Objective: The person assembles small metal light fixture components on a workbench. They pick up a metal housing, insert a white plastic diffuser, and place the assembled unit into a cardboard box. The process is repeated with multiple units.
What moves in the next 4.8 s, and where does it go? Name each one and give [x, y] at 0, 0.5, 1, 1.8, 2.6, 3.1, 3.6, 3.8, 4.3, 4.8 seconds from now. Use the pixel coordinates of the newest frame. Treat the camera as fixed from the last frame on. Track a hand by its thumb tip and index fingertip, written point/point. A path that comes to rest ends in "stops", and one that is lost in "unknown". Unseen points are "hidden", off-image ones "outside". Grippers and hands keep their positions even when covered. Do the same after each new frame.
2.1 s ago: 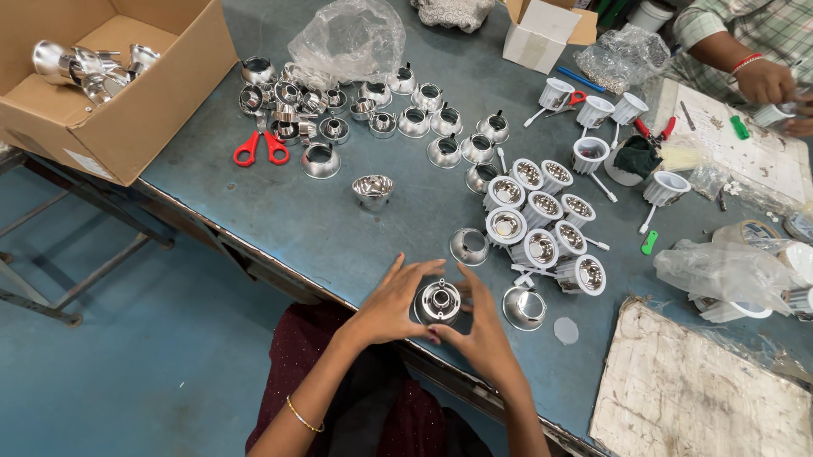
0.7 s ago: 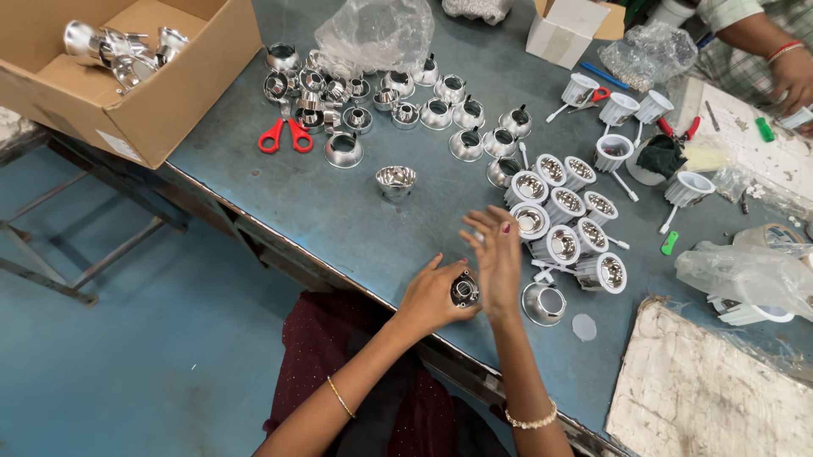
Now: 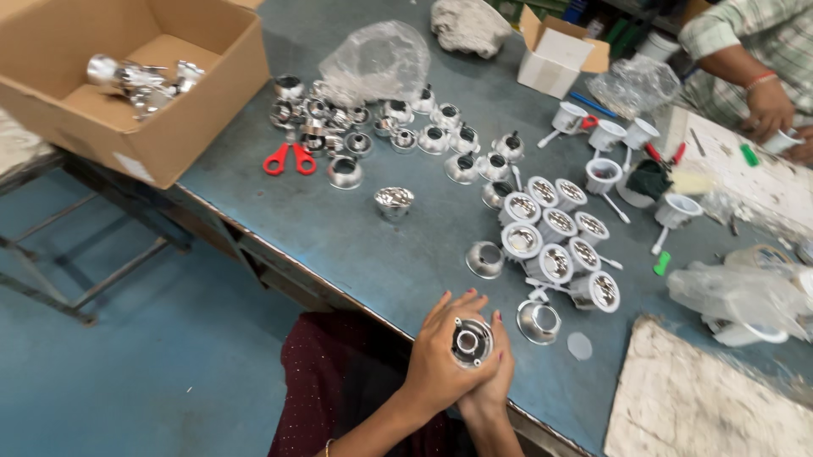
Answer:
chrome reflector cone: [467, 348] [230, 137] hidden hidden hidden hidden hidden hidden hidden hidden
round chrome socket cap: [470, 341] [214, 125] [111, 64] [128, 119] stops
chrome reflector cone: [485, 259] [485, 259] [485, 259] [443, 324] [437, 323] [446, 328] stops
left hand: [499, 355]/[479, 318] [192, 90]/[204, 103] [190, 78]/[115, 34] [438, 357]/[457, 290] [445, 354]/[454, 286] [445, 358]/[454, 286] [445, 359]/[454, 285] [413, 253]/[400, 215] [318, 149]/[305, 133] [332, 155]/[307, 155]
right hand: [502, 320]/[477, 309] [477, 322]/[466, 305] [484, 300]/[495, 277] [475, 360]/[453, 316] [428, 369]/[440, 317] [431, 418]/[418, 383] [444, 389]/[444, 375] [498, 348]/[498, 356] [514, 348]/[494, 364] [506, 343]/[491, 359]

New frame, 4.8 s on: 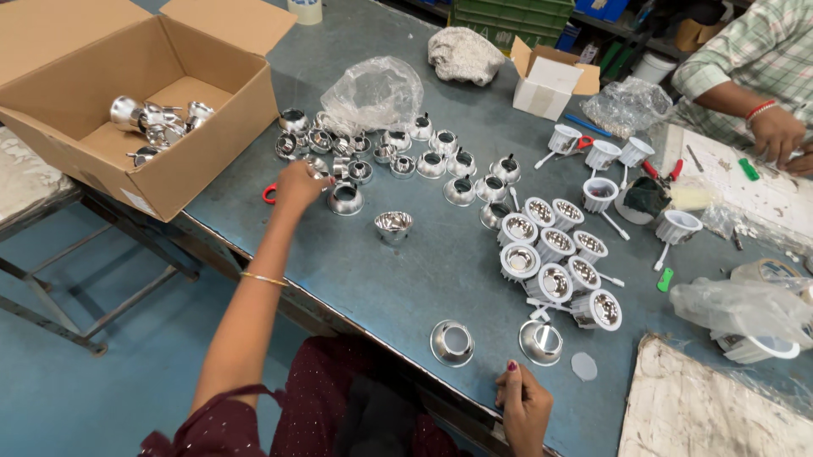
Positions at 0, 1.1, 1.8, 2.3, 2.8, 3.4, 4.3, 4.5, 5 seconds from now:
chrome reflector cone: [452, 343] [467, 346] [471, 351] [472, 354] [474, 360] [489, 372] stops
round chrome socket cap: [316, 169] [510, 344] [484, 345] [477, 345] [479, 352] stops
left hand: [336, 181]/[312, 182] [479, 377]/[465, 300] [481, 376]/[465, 312] [475, 378]/[463, 313] [483, 392]/[470, 319] [506, 380]/[495, 339] [510, 378]/[496, 338] [506, 385]/[490, 329] [508, 379]/[495, 346]
right hand: [514, 365]/[499, 383] [521, 358]/[508, 332] [481, 372]/[487, 333] [476, 378]/[474, 331] [486, 391]/[490, 331] [488, 400]/[498, 348] [487, 394]/[500, 339] stops

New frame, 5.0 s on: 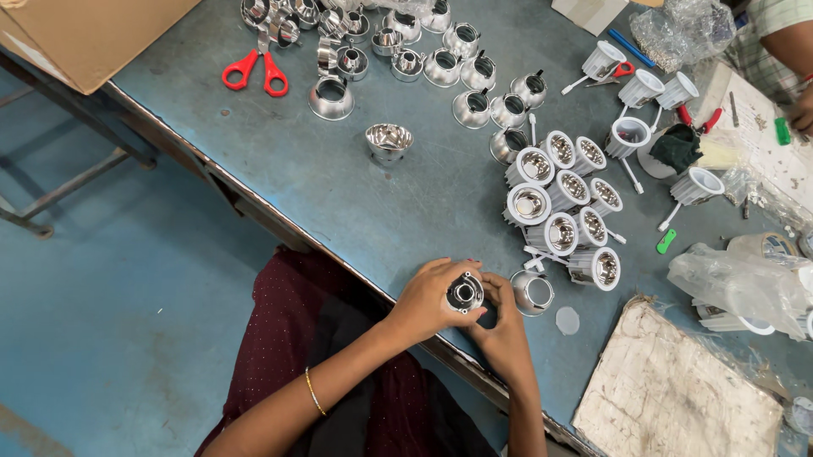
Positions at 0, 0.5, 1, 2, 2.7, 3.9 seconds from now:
chrome reflector cone: [465, 301] [465, 296] [466, 289] [463, 311] outside hidden
round chrome socket cap: [464, 293] [465, 289] [469, 283] [464, 307] outside hidden
chrome reflector cone: [532, 293] [532, 293] [532, 293] [532, 293] [532, 293] [447, 281]
left hand: [482, 314]/[475, 282] [484, 308]/[475, 270] [482, 303]/[471, 258] [489, 327]/[477, 285] outside [320, 107]/[315, 72]
right hand: [459, 318]/[477, 276] [465, 318]/[476, 268] [515, 219]/[488, 191] [501, 284]/[475, 268] [499, 293]/[496, 280] [447, 302]/[451, 276]

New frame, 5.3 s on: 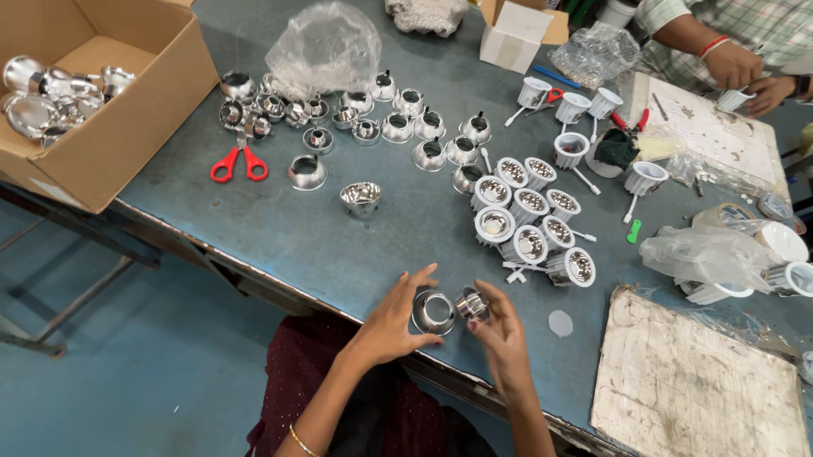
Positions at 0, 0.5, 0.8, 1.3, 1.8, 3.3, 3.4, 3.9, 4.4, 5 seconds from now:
chrome reflector cone: [433, 312] [434, 313] [434, 314] [434, 316] [435, 316] [442, 321] [445, 321] [446, 318] [445, 315] [453, 359]
round chrome socket cap: [471, 303] [444, 308] [442, 309] [442, 312] [442, 311] [446, 316] [447, 316] [448, 313] [440, 306] [452, 353]
left hand: [438, 340]/[430, 265] [440, 339]/[431, 264] [440, 341]/[433, 265] [441, 342]/[433, 265] [444, 343]/[434, 265] [463, 341]/[457, 298] [464, 340]/[457, 295] [465, 338]/[456, 290] [465, 328]/[453, 286] [483, 356]/[463, 323]
right hand: [471, 324]/[479, 282] [444, 334]/[459, 270] [443, 339]/[453, 270] [447, 340]/[449, 272] [445, 338]/[433, 288] [471, 319]/[460, 280] [506, 275]/[498, 250] [546, 249]/[519, 210] [495, 258]/[480, 248] [485, 326]/[459, 321]

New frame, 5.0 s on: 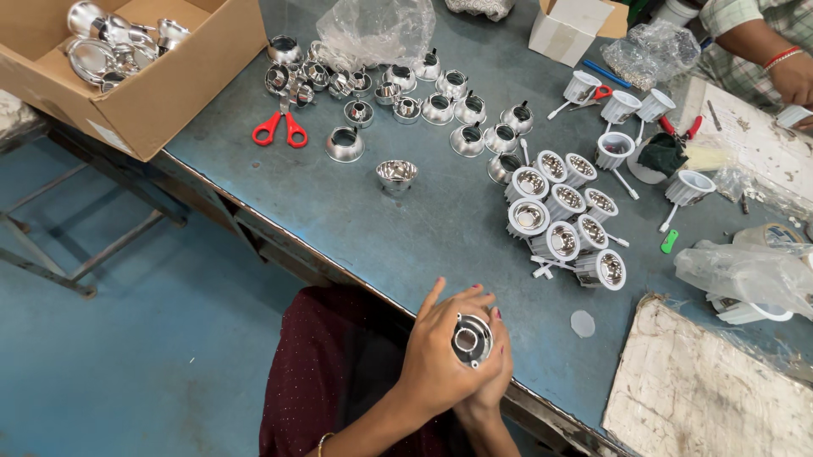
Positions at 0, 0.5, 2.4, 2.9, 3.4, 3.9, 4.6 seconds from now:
chrome reflector cone: [469, 347] [326, 219] hidden hidden hidden hidden hidden
round chrome socket cap: [470, 340] [314, 213] hidden hidden hidden hidden hidden
chrome reflector cone: [467, 140] [467, 140] [467, 140] [467, 140] [429, 233] [479, 314] [499, 331]
chrome reflector cone: [470, 109] [470, 109] [470, 109] [461, 124] [456, 205] [491, 267] [491, 267]
chrome reflector cone: [452, 85] [452, 85] hidden [429, 98] [420, 164] [448, 228] [462, 229]
chrome reflector cone: [437, 109] [437, 109] hidden [404, 123] [393, 195] [432, 264] [427, 245]
left hand: [499, 348]/[482, 313] [278, 191]/[302, 189] [447, 115]/[441, 87] [438, 118]/[427, 106] [430, 198]/[423, 184] [422, 263]/[449, 238] [470, 344]/[468, 277]
right hand: [500, 320]/[475, 311] [484, 295]/[476, 277] [460, 316]/[463, 318] [453, 321]/[454, 321] [464, 319]/[465, 315] [443, 340]/[443, 317] [554, 340]/[575, 321]

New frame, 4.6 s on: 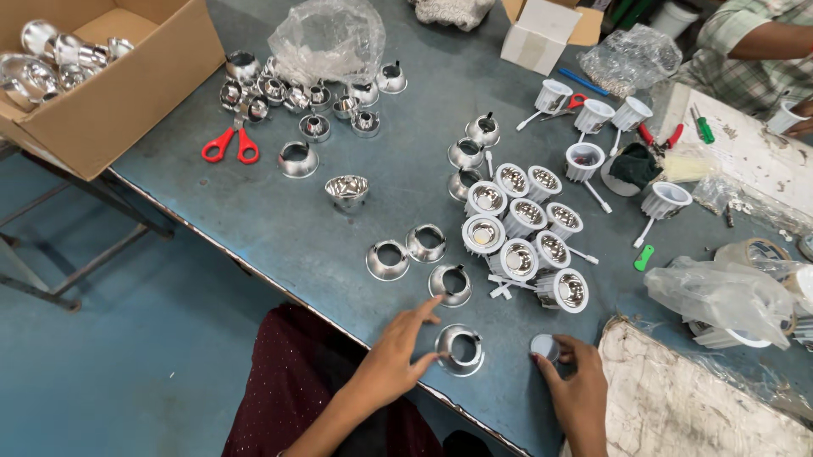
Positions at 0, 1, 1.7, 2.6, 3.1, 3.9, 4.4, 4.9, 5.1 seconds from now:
chrome reflector cone: [459, 349] [459, 349] [474, 358] [488, 364] [487, 367] stops
translucent diffuser disc: [544, 348] [499, 364] [499, 366] [500, 372] [498, 378] [499, 383] stops
left hand: [442, 364]/[440, 294] [486, 367]/[482, 359] [464, 383]/[477, 332] [498, 398]/[481, 345] [489, 371]/[488, 348] [494, 377]/[492, 355] [499, 393]/[493, 349] [490, 401]/[496, 347] [486, 403]/[498, 348]
right hand: [537, 359]/[558, 339] [520, 356]/[505, 359] [515, 365]/[513, 360] [516, 367]/[516, 370] [508, 371]/[528, 386] [519, 395]/[518, 379] [530, 397]/[521, 382] [527, 391]/[524, 379] [528, 390]/[526, 384]

